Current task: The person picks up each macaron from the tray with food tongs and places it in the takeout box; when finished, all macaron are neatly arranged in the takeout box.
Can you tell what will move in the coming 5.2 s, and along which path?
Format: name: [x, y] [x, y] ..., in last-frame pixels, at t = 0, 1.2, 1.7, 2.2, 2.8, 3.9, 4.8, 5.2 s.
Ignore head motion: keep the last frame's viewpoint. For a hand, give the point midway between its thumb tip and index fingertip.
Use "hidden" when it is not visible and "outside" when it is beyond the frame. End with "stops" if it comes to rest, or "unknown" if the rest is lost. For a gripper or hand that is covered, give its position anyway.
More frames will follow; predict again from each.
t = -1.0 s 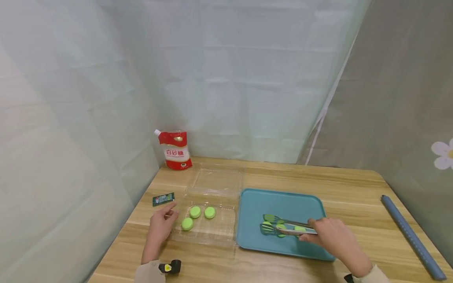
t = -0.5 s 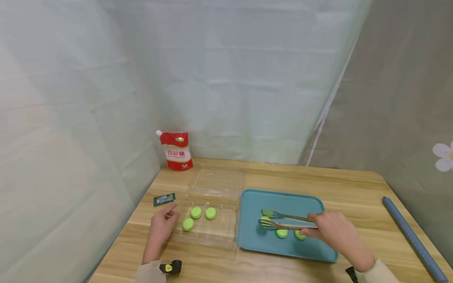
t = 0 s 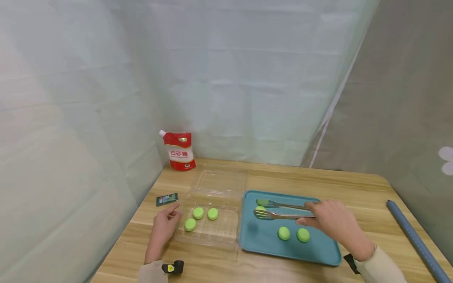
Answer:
metal food tongs: [288, 211] [254, 204] [248, 204] [247, 205] [250, 206] [281, 208] [300, 224] [305, 231]
green macaron: [260, 211] [230, 209] [228, 212] [228, 214] stops
right hand: [299, 224] [262, 211] [253, 211] [251, 211] [256, 213] [288, 219] [308, 237] [314, 244]

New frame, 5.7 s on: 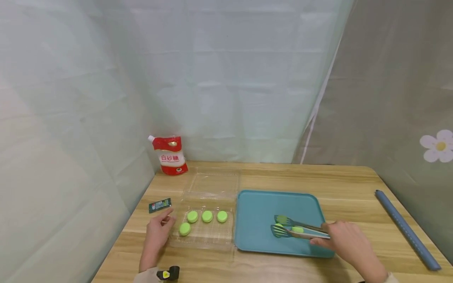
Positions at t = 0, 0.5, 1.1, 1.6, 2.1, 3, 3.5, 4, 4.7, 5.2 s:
metal food tongs: [304, 230] [303, 230] [296, 220] [286, 215] [271, 210] [241, 213] [232, 218] [230, 219] [229, 218] [241, 214]
green macaron: [279, 230] [277, 229] [270, 221] [258, 216] [242, 212] [213, 217] [207, 223] [206, 227] stops
right hand: [312, 243] [312, 242] [305, 232] [295, 227] [280, 222] [250, 222] [241, 226] [236, 226] [235, 224] [246, 223]

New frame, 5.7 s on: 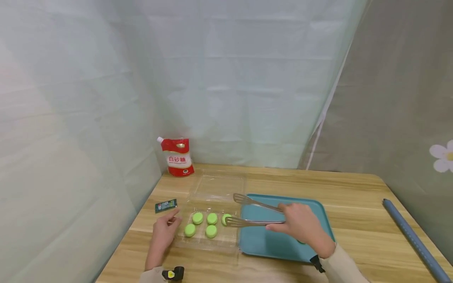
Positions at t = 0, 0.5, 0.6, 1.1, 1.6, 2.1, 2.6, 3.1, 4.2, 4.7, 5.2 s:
metal food tongs: [260, 215] [284, 218] [288, 219] [310, 226] [322, 235] [330, 242] [329, 243] [314, 237] [289, 236] [287, 237] [283, 220]
green macaron: [302, 240] [302, 240] [302, 240] [302, 240] [302, 240] [302, 234] [301, 234] [285, 230] [258, 243] [260, 238] [254, 221]
right hand: [267, 226] [288, 229] [293, 230] [315, 239] [328, 248] [338, 257] [338, 258] [321, 251] [295, 246] [294, 247] [292, 232]

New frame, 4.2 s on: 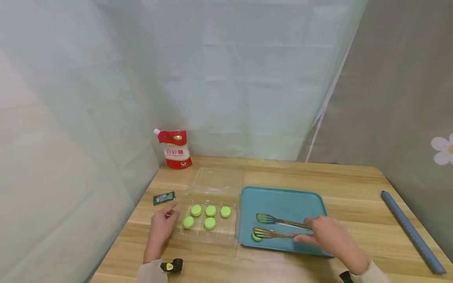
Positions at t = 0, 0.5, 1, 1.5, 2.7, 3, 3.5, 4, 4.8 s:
metal food tongs: [287, 230] [285, 230] [282, 214] [256, 208] [245, 214] [244, 211] [254, 194] [275, 183] [308, 185]
green macaron: [257, 236] [258, 231] [253, 215] [230, 212] [224, 225] stops
right hand: [293, 239] [292, 240] [291, 226] [265, 216] [250, 219] [251, 217] [261, 205] [278, 193] [310, 198]

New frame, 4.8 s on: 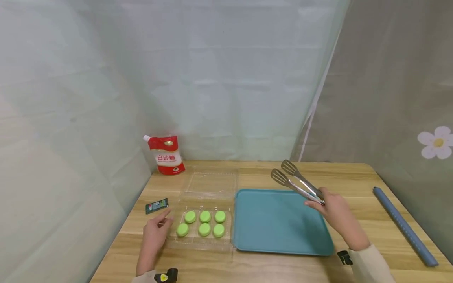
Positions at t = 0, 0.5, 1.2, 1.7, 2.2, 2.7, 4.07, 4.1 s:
metal food tongs: [302, 186] [327, 190] [355, 206] [361, 213] [361, 216] [361, 218] [367, 221] [367, 221]
right hand: [305, 198] [330, 200] [356, 218] [362, 227] [359, 229] [358, 229] [305, 178] [303, 177]

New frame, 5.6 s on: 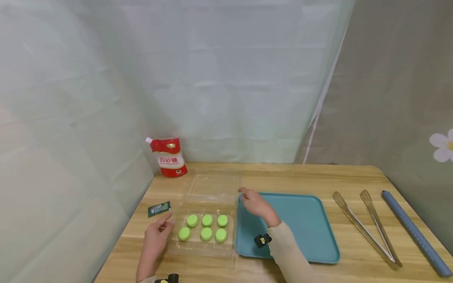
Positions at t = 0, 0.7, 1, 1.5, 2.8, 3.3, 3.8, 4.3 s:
clear plastic takeout box with hinged lid: [209, 213] [209, 204] [209, 204] [208, 206] [202, 222] [203, 223] stops
left hand: [164, 218] [163, 218] [163, 218] [163, 218] [156, 216] [153, 219] [152, 228] [152, 239]
right hand: [233, 193] [233, 184] [233, 182] [232, 184] [229, 203] [229, 214] [228, 230] [231, 237]

